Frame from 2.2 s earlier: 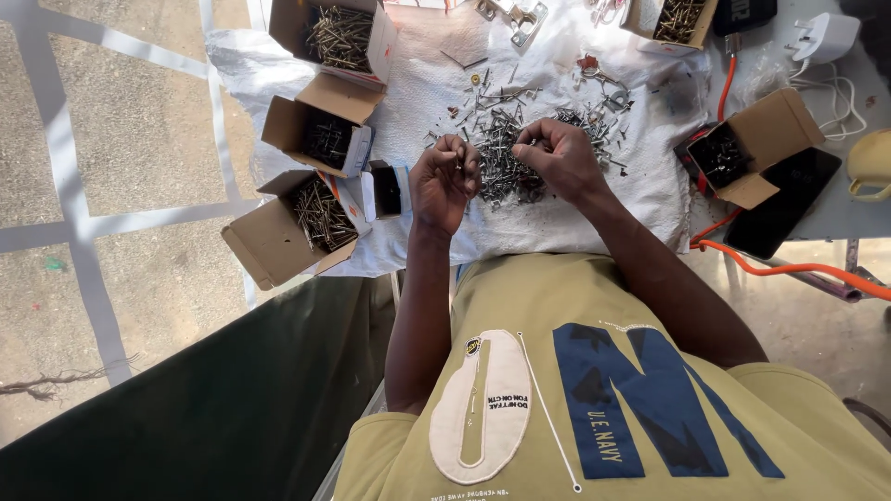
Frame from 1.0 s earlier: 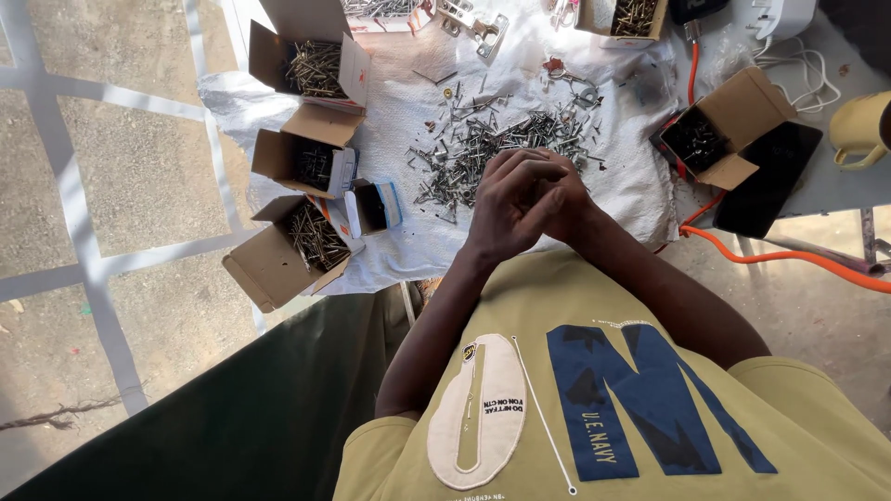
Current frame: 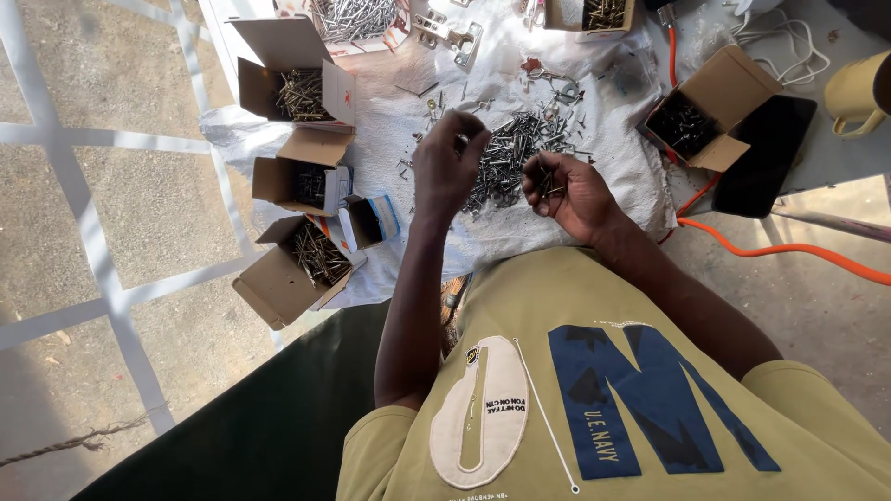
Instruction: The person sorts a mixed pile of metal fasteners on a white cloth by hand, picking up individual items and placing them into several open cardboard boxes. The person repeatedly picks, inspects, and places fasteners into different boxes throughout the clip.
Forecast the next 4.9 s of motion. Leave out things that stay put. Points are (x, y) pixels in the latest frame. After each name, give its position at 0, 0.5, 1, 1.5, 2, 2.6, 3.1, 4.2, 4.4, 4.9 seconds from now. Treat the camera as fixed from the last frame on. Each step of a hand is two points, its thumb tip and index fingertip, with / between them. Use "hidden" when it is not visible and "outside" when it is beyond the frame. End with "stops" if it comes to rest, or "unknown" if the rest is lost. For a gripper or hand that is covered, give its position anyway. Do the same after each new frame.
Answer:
small bunch of brass screws: (548, 185) (571, 91) hidden hidden hidden hidden hidden hidden hidden hidden
left hand: (490, 136)/(480, 131) (465, 184)/(459, 191) (461, 213)/(455, 221) (470, 230)/(455, 249) (466, 231)/(454, 250) (470, 227)/(459, 239) (420, 99)/(419, 92) (444, 90)/(434, 94) (386, 121)/(367, 109) (313, 177)/(300, 176)
right hand: (543, 154)/(526, 166) (563, 45)/(557, 63) unknown

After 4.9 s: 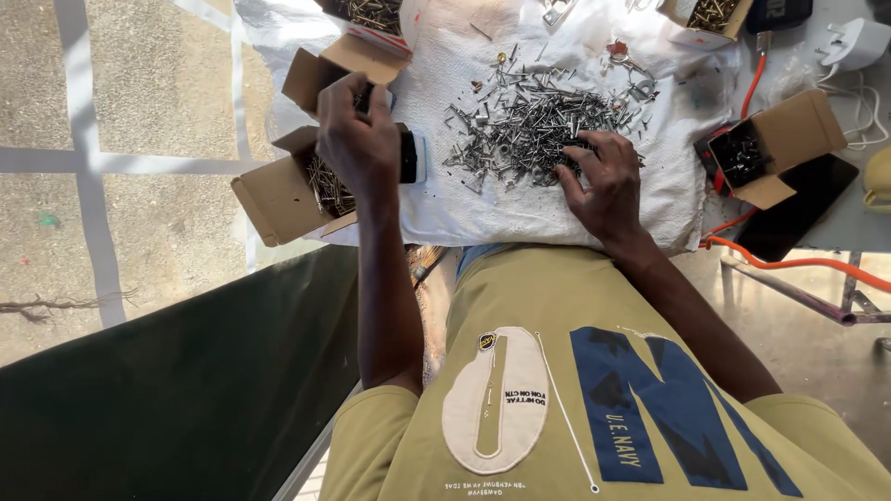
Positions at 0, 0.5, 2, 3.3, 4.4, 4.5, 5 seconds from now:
left hand: (381, 86)/(368, 79) (517, 46)/(509, 48) (490, 96)/(491, 102) (491, 78)/(492, 91) (464, 130)/(477, 129) (467, 133)/(473, 137) (491, 136)/(487, 137)
right hand: (562, 163)/(567, 148) (573, 171)/(576, 164) (530, 80)/(540, 84) (517, 82)/(521, 83) (529, 81)/(533, 83) (530, 80)/(533, 84) (607, 103)/(610, 110)

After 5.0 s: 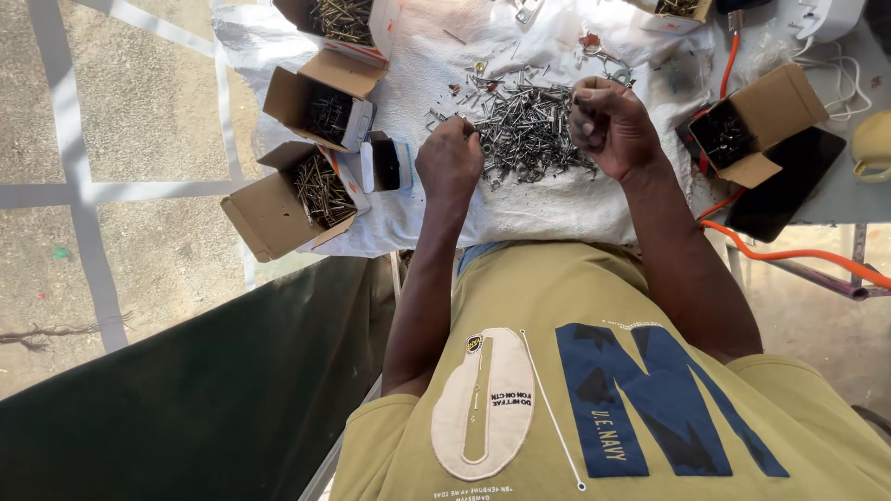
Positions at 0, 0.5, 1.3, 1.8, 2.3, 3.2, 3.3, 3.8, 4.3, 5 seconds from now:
small bunch of dark screws: hidden hidden (443, 193) hidden hidden (449, 197) (451, 196) hidden hidden (478, 183)
left hand: (475, 137)/(472, 138) (483, 139)/(478, 136) (435, 185)/(443, 178) (454, 169)/(460, 185) (449, 149)/(451, 164) (450, 155)/(449, 183) (452, 156)/(450, 180) (444, 156)/(457, 175) (463, 153)/(462, 161) (474, 158)/(488, 168)
right hand: (583, 95)/(586, 102) (578, 122)/(574, 135) (537, 143)/(535, 139) (542, 150)/(540, 139) (551, 140)/(552, 138) (576, 122)/(579, 118) (570, 128)/(574, 118) (553, 144)/(552, 138) (621, 114)/(620, 112) (582, 160)/(590, 155)

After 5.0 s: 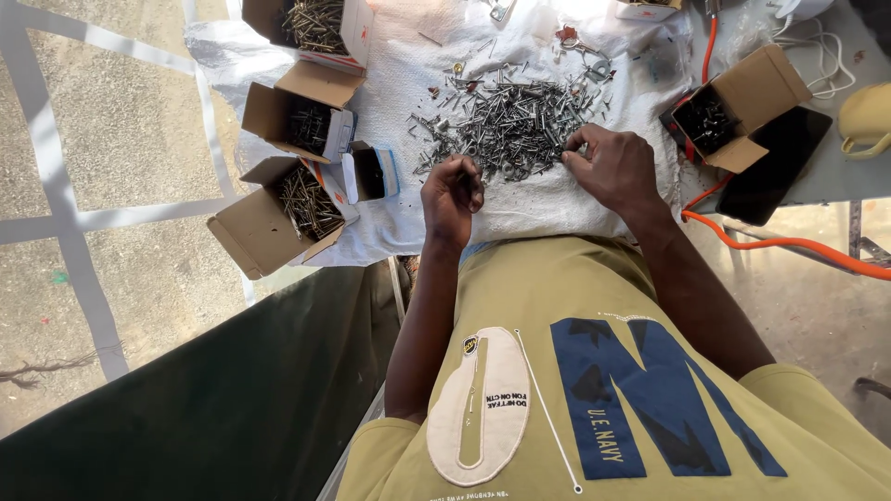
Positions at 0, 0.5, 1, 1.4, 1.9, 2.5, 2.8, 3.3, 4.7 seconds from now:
small bunch of dark screws: (462, 186) (480, 183) (492, 176) (486, 179) (478, 183) (468, 188) hidden hidden (445, 185)
left hand: (456, 162)/(471, 171) (486, 150)/(492, 171) (480, 147)/(503, 161) (487, 151)/(492, 182) (468, 153)/(477, 188) (462, 143)/(465, 174) (488, 117)/(493, 124) (501, 113)/(499, 107) (445, 168)/(452, 166)
right hand: (566, 157)/(574, 150) (568, 157)/(573, 154) (597, 135)/(579, 141) (474, 209)/(470, 197) (517, 101)/(515, 89) (518, 106)/(524, 101) (564, 82)/(558, 82) (516, 110)/(516, 101) (597, 102)/(589, 100)

